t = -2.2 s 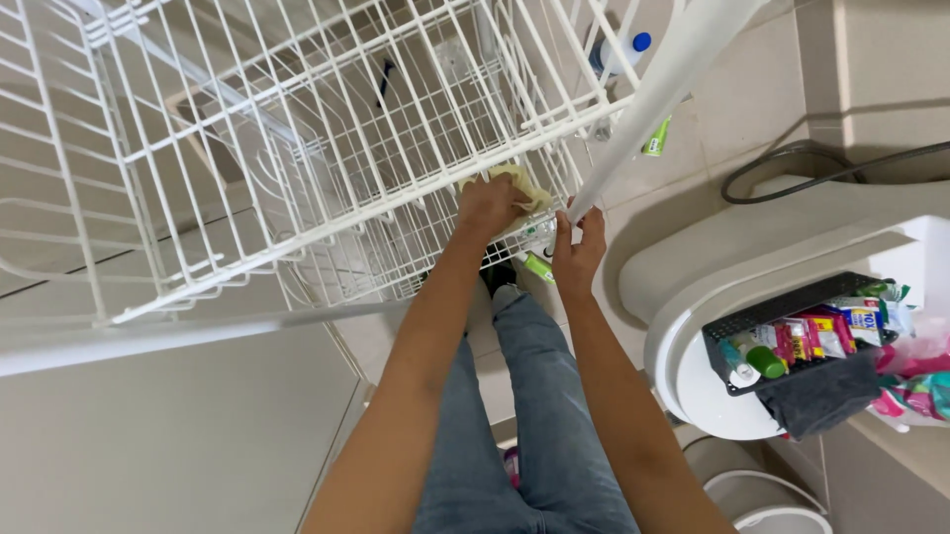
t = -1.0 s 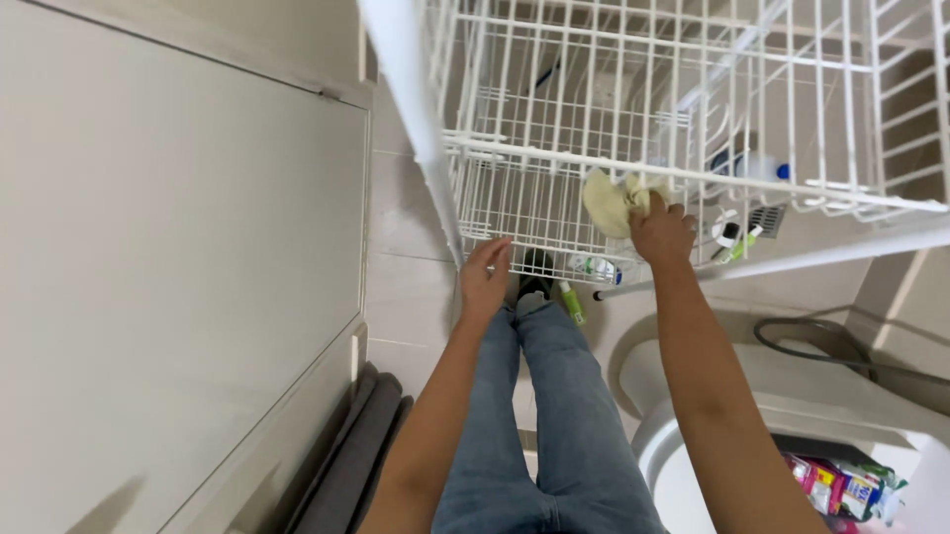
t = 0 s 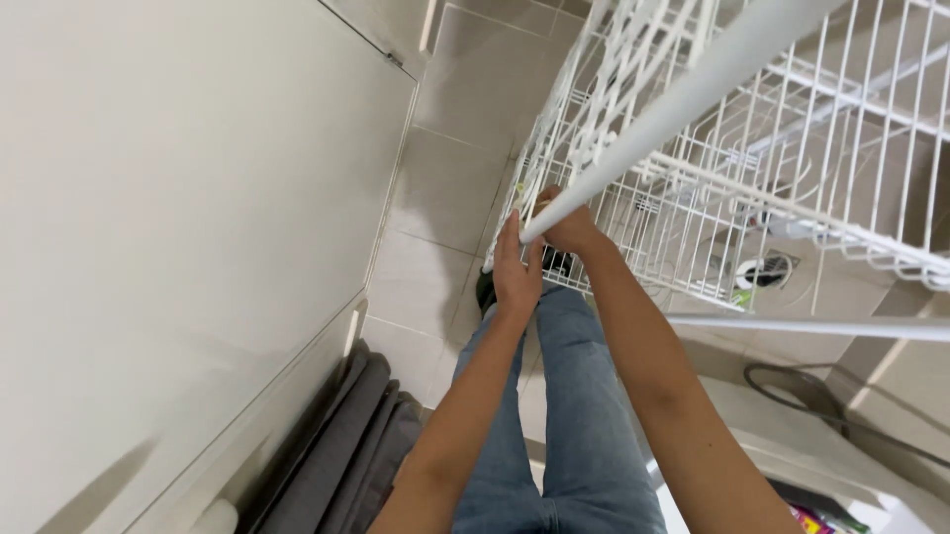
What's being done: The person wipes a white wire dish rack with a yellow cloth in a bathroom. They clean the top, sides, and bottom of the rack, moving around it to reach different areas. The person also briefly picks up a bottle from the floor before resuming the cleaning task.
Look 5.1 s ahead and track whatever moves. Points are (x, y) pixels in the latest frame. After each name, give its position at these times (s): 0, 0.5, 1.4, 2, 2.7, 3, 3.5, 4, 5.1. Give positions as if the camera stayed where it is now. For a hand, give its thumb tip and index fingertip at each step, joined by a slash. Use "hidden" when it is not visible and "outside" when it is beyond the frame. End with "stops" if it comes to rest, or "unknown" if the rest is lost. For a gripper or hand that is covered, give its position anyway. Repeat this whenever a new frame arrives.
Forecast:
yellow cloth: (524, 196) (537, 218) (547, 191) (543, 221) (621, 229) (596, 215) (636, 228) (680, 242) (633, 179)
left hand: (537, 238)/(512, 207) (565, 278)/(569, 260) (567, 254)/(560, 220) (559, 266)/(546, 228) (565, 253)/(574, 221) (562, 247)/(574, 217) (566, 259)/(573, 217) (563, 260)/(574, 218) (569, 255)/(576, 210)
right hand: (554, 231)/(540, 209) (556, 239)/(546, 220) (561, 219)/(556, 202) (551, 254)/(543, 232) (598, 267)/(606, 248) (584, 252)/(576, 238) (611, 261)/(621, 232) (665, 272)/(677, 244) (623, 205)/(629, 188)

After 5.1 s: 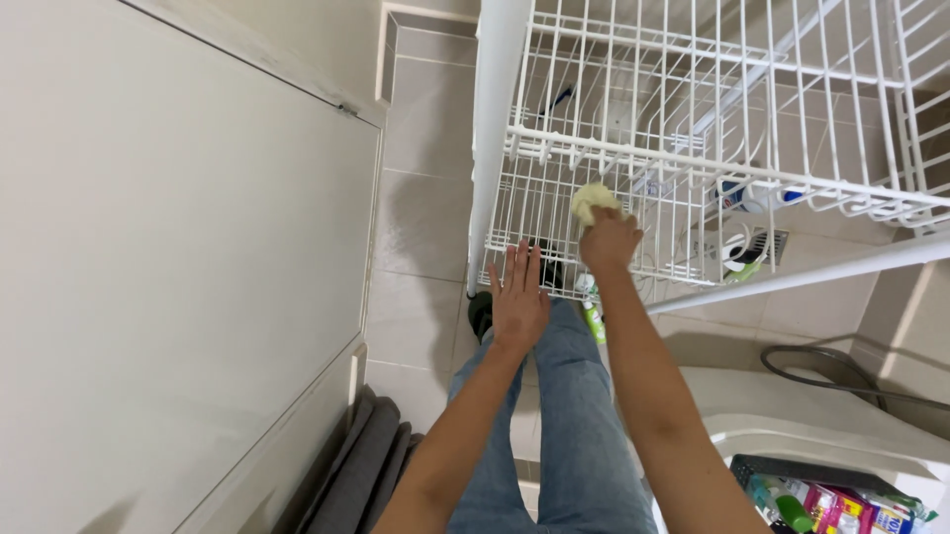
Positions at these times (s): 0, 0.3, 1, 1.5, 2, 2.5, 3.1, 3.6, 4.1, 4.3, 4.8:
yellow cloth: (594, 202) (556, 212) (571, 219) (572, 247) (564, 244) (650, 254) (653, 232) (569, 215) (678, 198) (651, 208) (641, 234)
left hand: (541, 287)/(539, 245) (545, 279)/(538, 241) (550, 285)/(542, 245) (548, 296)/(536, 256) (548, 306)/(545, 269) (561, 275)/(561, 247) (557, 266)/(560, 235) (559, 271)/(556, 238) stops
right hand: (589, 228)/(592, 211) (545, 244)/(549, 220) (569, 243)/(557, 227) (581, 275)/(562, 256) (565, 278)/(548, 263) (635, 274)/(631, 259) (667, 250)/(658, 230) (576, 240)/(565, 223) (686, 219)/(684, 197) (667, 228)/(669, 212) (655, 260)/(656, 243)

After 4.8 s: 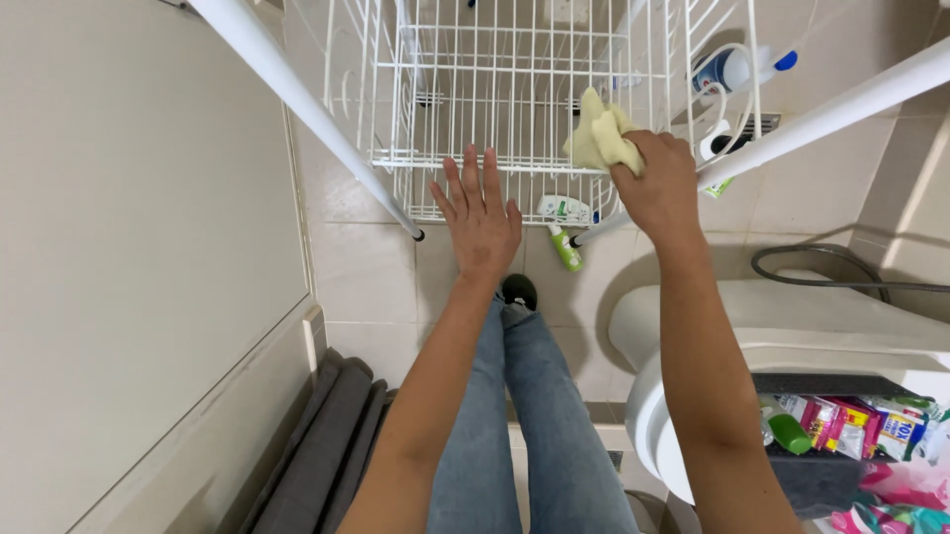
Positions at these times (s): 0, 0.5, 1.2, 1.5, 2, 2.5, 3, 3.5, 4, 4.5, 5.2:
yellow cloth: (603, 136) (696, 101) (626, 106) (505, 140) (472, 153) (392, 128) (439, 131) (522, 97) (488, 83) (593, 144) (425, 130)
left hand: (508, 200)/(491, 154) (509, 208)/(499, 162) (511, 210)/(502, 166) (512, 208)/(497, 168) (476, 217)/(474, 189) (423, 247)/(420, 223) (441, 228)/(444, 208) (491, 192)/(491, 168) (478, 182)/(479, 153) (495, 185)/(486, 146) (450, 196)/(419, 142)
right hand: (620, 169)/(622, 147) (674, 124)/(683, 113) (603, 141)/(598, 117) (513, 173)/(504, 137) (479, 170)/(466, 160) (400, 159)/(410, 77) (470, 150)/(451, 126) (498, 142)/(533, 96) (517, 109)/(495, 78) (613, 167)/(613, 146) (428, 164)/(442, 156)

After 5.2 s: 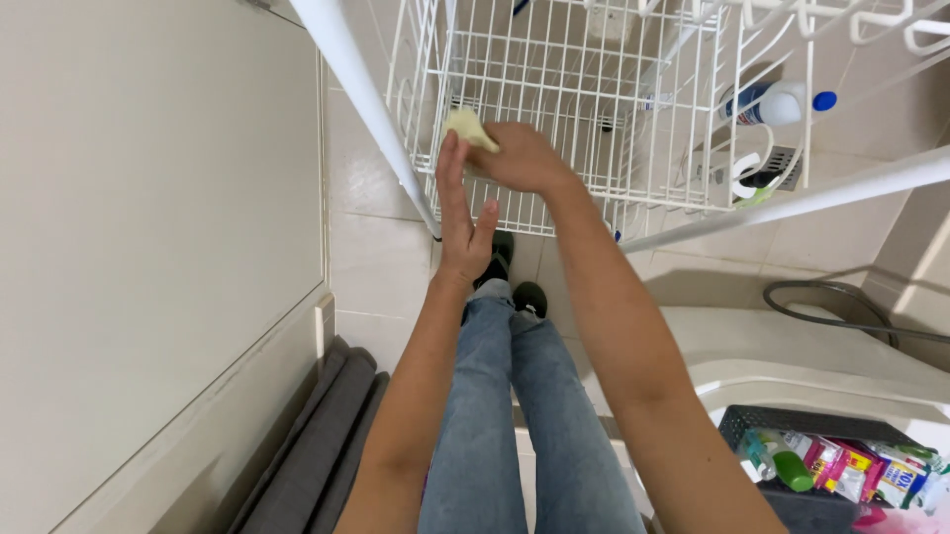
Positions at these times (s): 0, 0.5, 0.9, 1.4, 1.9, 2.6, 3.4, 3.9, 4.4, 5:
yellow cloth: (469, 131) (570, 167) (655, 196) (780, 214) (709, 219) (772, 199) (788, 165) outside outside (665, 197)
left hand: (493, 198)/(467, 143) (520, 216)/(510, 180) (583, 218)/(591, 182) (581, 222)/(585, 176) (582, 224)/(586, 173) (631, 247)/(646, 190) (618, 251)/(629, 208) (612, 253)/(624, 218) (615, 256)/(625, 221) (618, 226)/(600, 176)
right hand: (470, 165)/(483, 157) (565, 203)/(565, 185) (634, 219)/(660, 203) (786, 205)/(826, 202) (701, 215)/(753, 206) (760, 201)/(827, 178) (774, 166)/(829, 160) outside outside (654, 211)/(714, 188)

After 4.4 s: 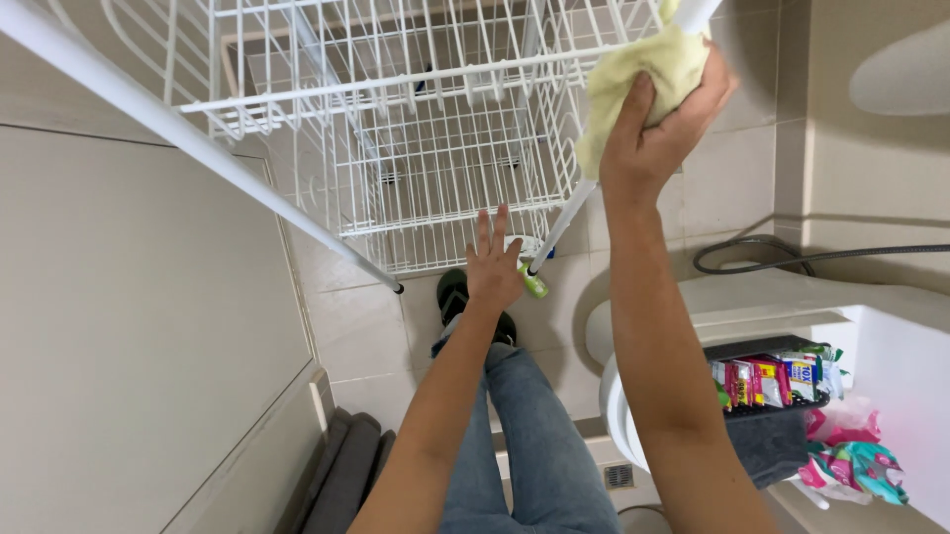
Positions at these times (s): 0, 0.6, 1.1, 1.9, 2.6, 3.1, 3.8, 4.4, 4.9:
yellow cloth: (641, 83) (499, 217) (345, 225) (340, 178) (325, 163) (237, 92) (243, 123) (327, 171) (317, 185)
left hand: (516, 271)/(516, 240) (476, 246)/(457, 213) (339, 241)/(332, 224) (351, 189)/(314, 167) (342, 178)/(301, 150) (273, 91)/(191, 49) (268, 110)/(205, 91) (292, 171)/(282, 157) (304, 198)/(304, 185)
right hand: (638, 80)/(695, 47) (495, 229)/(530, 202) (413, 201)/(385, 179) (385, 138)/(372, 77) (378, 138)/(368, 74) (386, 144)/(370, 78) (396, 153)/(383, 90) (385, 159)/(378, 109) (393, 173)/(379, 115)

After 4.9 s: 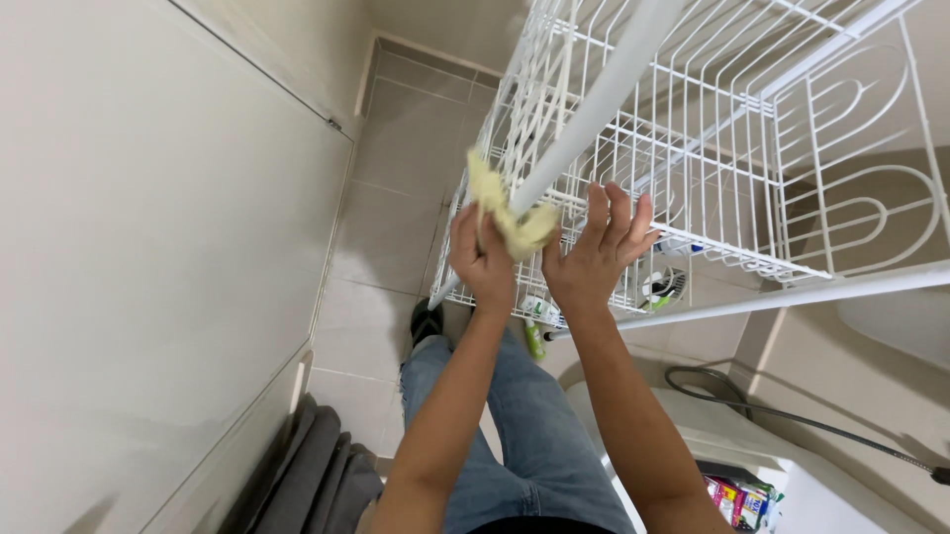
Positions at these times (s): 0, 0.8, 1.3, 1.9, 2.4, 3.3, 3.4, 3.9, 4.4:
yellow cloth: (508, 212) (470, 251) (465, 240) (447, 270) (471, 296) (467, 277) (469, 264) (488, 202) (457, 214)
left hand: (493, 219)/(492, 207) (469, 276)/(457, 258) (474, 262)/(465, 248) (454, 273)/(453, 264) (461, 287)/(463, 283) (466, 275)/(468, 266) (468, 265)/(471, 255) (481, 219)/(488, 207) (463, 194)/(467, 186)
right hand: (560, 224)/(595, 182) (497, 315)/(504, 273) (498, 322)/(496, 282) (498, 328)/(492, 301) (495, 330)/(486, 315) (499, 328)/(491, 307) (503, 322)/(500, 293) (490, 292)/(517, 252) (435, 335)/(456, 328)

